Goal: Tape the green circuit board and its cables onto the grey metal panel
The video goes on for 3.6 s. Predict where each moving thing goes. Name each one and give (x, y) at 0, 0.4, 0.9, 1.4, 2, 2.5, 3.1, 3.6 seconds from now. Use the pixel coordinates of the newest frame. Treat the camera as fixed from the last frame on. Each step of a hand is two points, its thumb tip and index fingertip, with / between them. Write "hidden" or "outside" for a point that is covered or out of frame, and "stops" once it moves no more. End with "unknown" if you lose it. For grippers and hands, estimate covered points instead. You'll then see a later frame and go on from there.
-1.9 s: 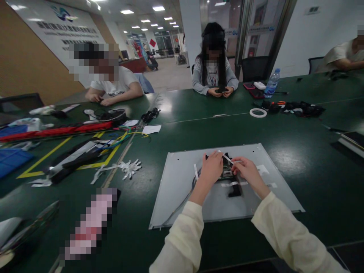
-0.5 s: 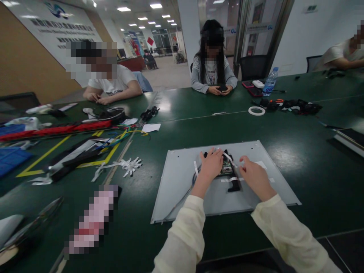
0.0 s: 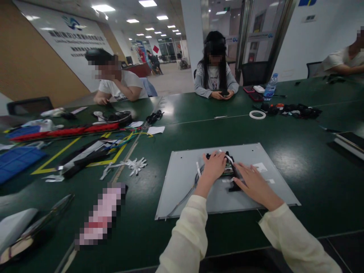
grey metal panel: (223, 180) (223, 180) (223, 180) (226, 182) (249, 174) (267, 169) (295, 161) (302, 157)
green circuit board with cables: (225, 167) (225, 167) (225, 167) (221, 168) (239, 160) (252, 153) (286, 146) (295, 144)
white tape strip: (229, 159) (228, 158) (227, 158) (226, 159) (247, 155) (264, 151) (298, 147) (307, 145)
white tape strip: (198, 169) (198, 169) (198, 169) (198, 169) (218, 158) (234, 149) (269, 137) (279, 135)
left hand: (226, 159)/(227, 154) (230, 163)/(228, 156) (233, 166)/(230, 160) (219, 181)/(218, 170) (196, 209)/(199, 198) (199, 210)/(202, 198) (205, 215)/(211, 207) (205, 216)/(212, 208)
right hand: (235, 180)/(234, 166) (235, 183)/(233, 168) (235, 184)/(233, 168) (232, 210)/(222, 186) unknown

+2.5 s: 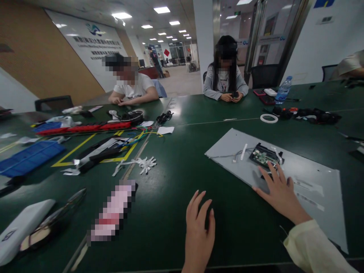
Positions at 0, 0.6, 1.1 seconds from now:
grey metal panel: (282, 174) (313, 168) (320, 164)
green circuit board with cables: (264, 157) (302, 151) (313, 150)
white tape strip: (279, 155) (317, 153) (327, 152)
white tape strip: (244, 152) (282, 141) (293, 139)
left hand: (210, 212)/(213, 200) (215, 218)/(222, 210) (216, 219)/(222, 211)
right hand: (256, 186)/(260, 169) (280, 165)/(292, 156) (288, 159)/(301, 152)

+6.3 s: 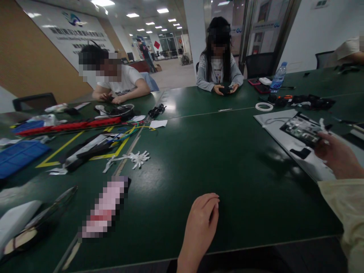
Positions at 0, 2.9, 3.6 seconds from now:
white tape strip: hidden (289, 118) (197, 177)

